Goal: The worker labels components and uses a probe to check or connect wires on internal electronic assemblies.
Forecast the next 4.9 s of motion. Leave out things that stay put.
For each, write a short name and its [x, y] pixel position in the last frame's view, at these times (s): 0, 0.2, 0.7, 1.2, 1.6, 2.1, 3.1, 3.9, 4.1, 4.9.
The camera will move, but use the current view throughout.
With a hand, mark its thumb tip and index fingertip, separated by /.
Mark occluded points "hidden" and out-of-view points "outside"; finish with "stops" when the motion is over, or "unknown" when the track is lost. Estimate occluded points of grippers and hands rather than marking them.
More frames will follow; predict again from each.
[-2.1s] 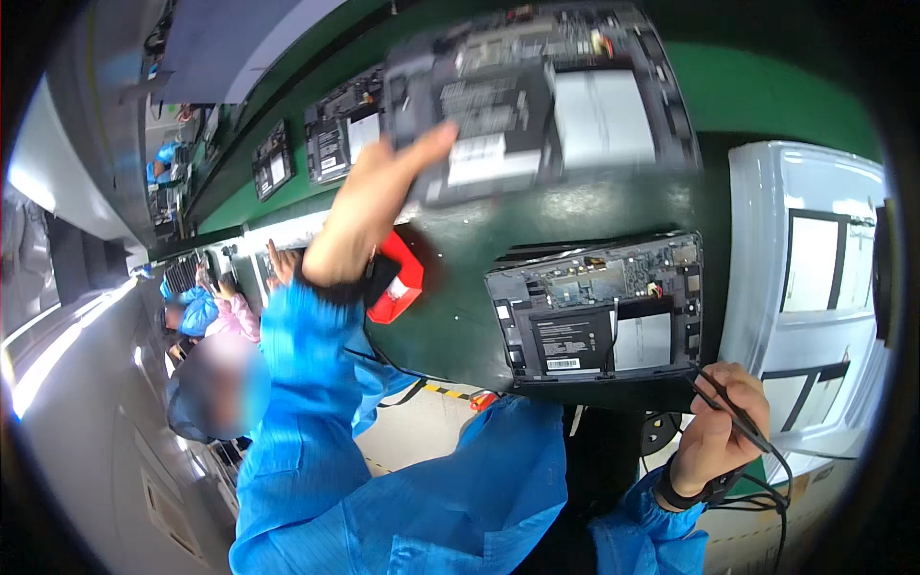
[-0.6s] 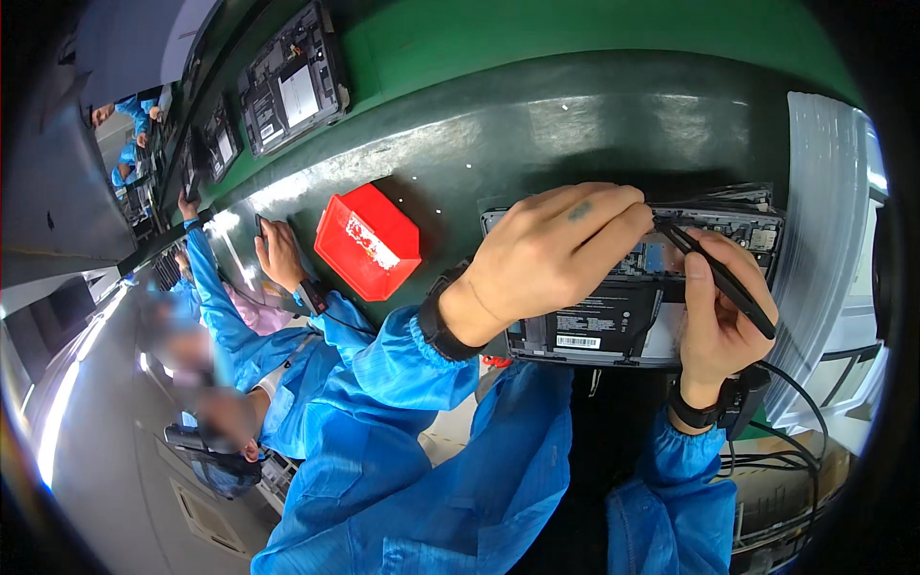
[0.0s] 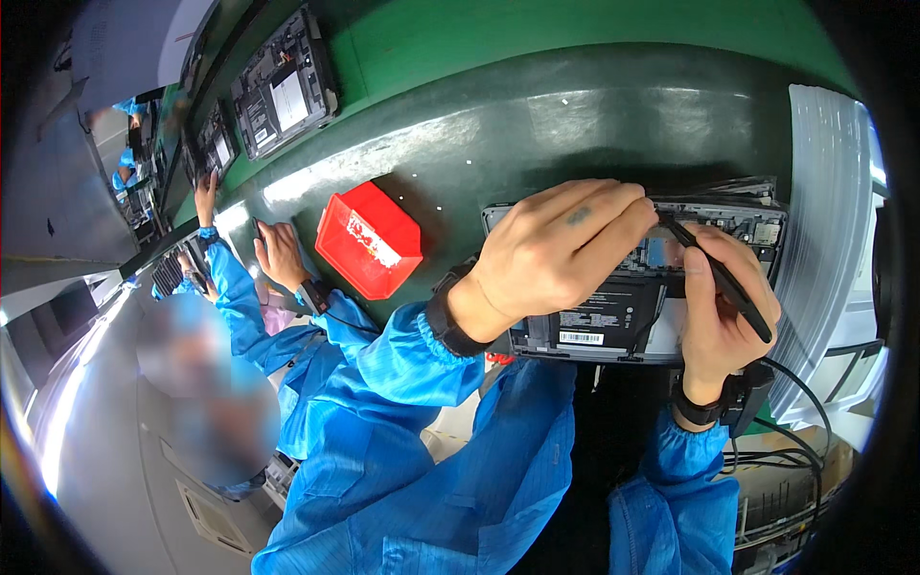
black tweezers: [723, 282] [715, 287] [713, 286] [710, 285] [736, 277] [732, 273] [740, 266] [721, 272] [723, 271] [713, 290]
left hand: [627, 222]/[636, 206] [628, 221]/[635, 206] [629, 223]/[635, 207] [617, 226]/[631, 208] [437, 215]/[435, 190] [627, 233]/[643, 207] [634, 220]/[636, 202] [613, 258]/[642, 225] stops
right hand: [690, 252]/[706, 236] [686, 257]/[701, 238] [684, 257]/[700, 239] [675, 265]/[691, 245] [709, 264]/[725, 242] [714, 255]/[725, 235] [713, 242]/[719, 223] [688, 250]/[699, 231] [692, 249]/[705, 230] [686, 257]/[697, 242]

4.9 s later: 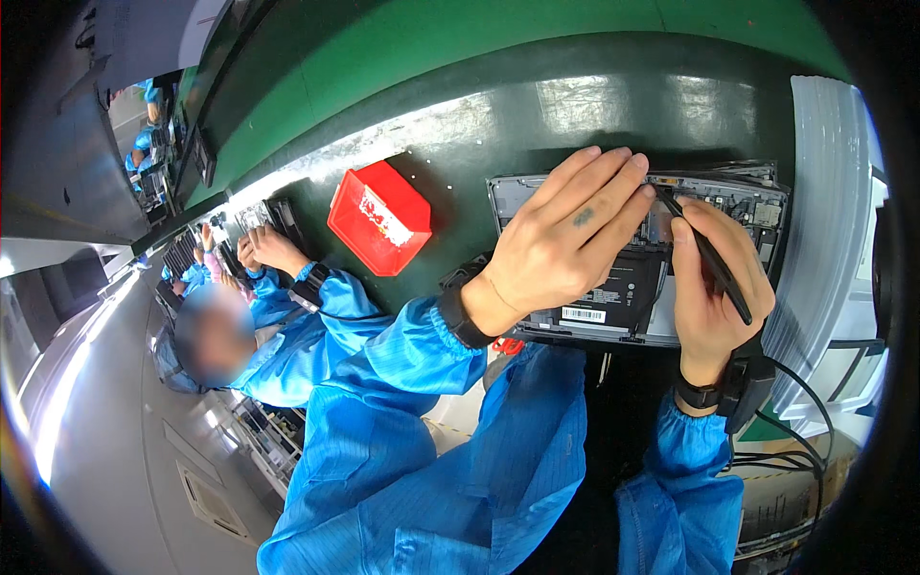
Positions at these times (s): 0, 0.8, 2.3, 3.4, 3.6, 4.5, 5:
black tweezers: [710, 257] [726, 240] [726, 247] [719, 240] [703, 235] [694, 229] [665, 238]
left hand: [610, 225]/[639, 191] [610, 215]/[645, 184] [643, 196]/[642, 165] [621, 196]/[624, 179] [616, 196]/[618, 176] [620, 193]/[621, 175] [525, 187]/[529, 174]
right hand: [682, 225]/[691, 207] [698, 215]/[707, 194] [700, 237]/[709, 214] [693, 229]/[704, 207] [673, 223]/[684, 201] [662, 212]/[670, 194] [627, 226]/[643, 200]

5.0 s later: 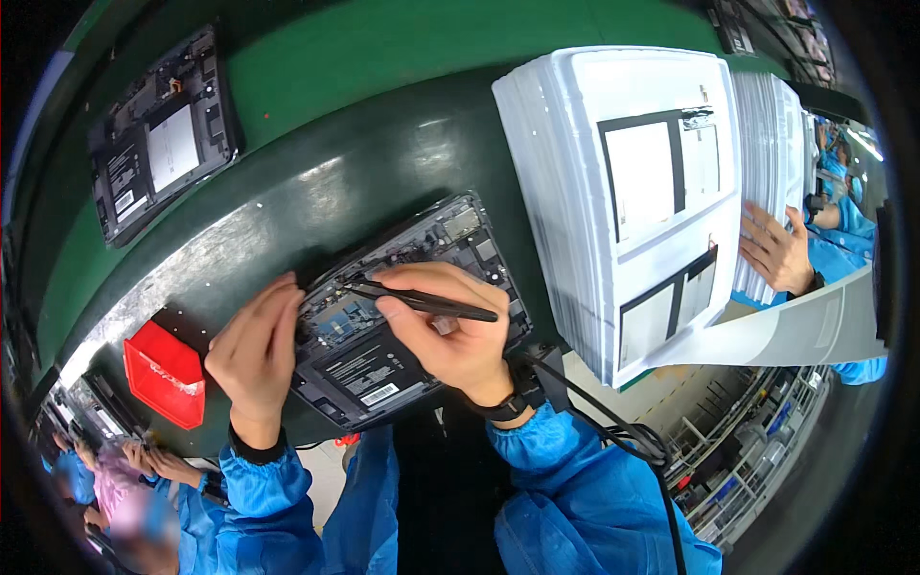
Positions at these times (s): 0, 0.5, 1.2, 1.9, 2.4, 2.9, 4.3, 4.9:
open laptop chassis with battery: [405, 316] [405, 316] [405, 316] [405, 316] [405, 316] [405, 316] [412, 328] [321, 211]
black tweezers: [427, 302] [488, 285] [483, 275] [475, 274] [483, 275] [454, 284] [555, 294] [619, 294]
left hand: [285, 303]/[284, 290] [334, 304]/[320, 285] [380, 298]/[368, 278] [372, 283]/[357, 277] [376, 319]/[378, 277] [367, 325]/[368, 284] [300, 387]/[283, 363] [193, 268]/[193, 236]
right hand: [387, 306]/[391, 278] [461, 291]/[461, 267] [460, 273]/[458, 255] [448, 273]/[445, 253] [450, 271]/[450, 250] [421, 284]/[422, 262] [524, 288]/[527, 265] [612, 300]/[604, 259]

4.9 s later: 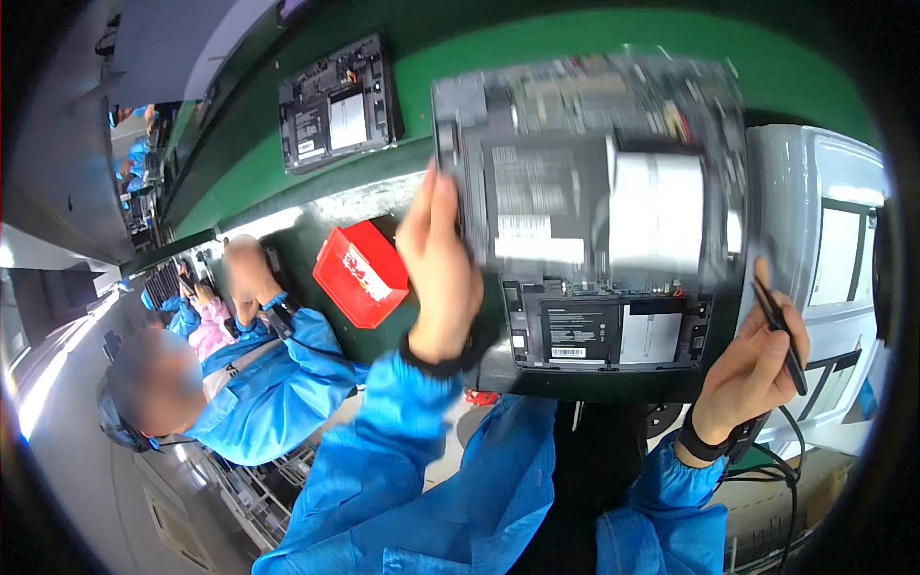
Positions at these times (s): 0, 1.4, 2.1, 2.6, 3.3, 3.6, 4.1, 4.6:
open laptop chassis with battery: [592, 172] [530, 67] stops
black tweezers: [781, 335] [655, 285] [675, 299] [695, 288] [698, 279] stops
left hand: [439, 184]/[440, 161] [593, 250]/[604, 235] [583, 260]/[592, 246] [503, 286]/[490, 268] [620, 257]/[625, 242] [620, 254]/[623, 240] [619, 242]/[616, 230] [608, 270]/[634, 240]
right hand: [775, 337]/[778, 301] [629, 275]/[640, 255] [647, 290]/[657, 271] [673, 278]/[682, 261] [675, 268]/[679, 254] [674, 265]/[677, 251] [676, 262]/[679, 247] [674, 260]/[678, 243]

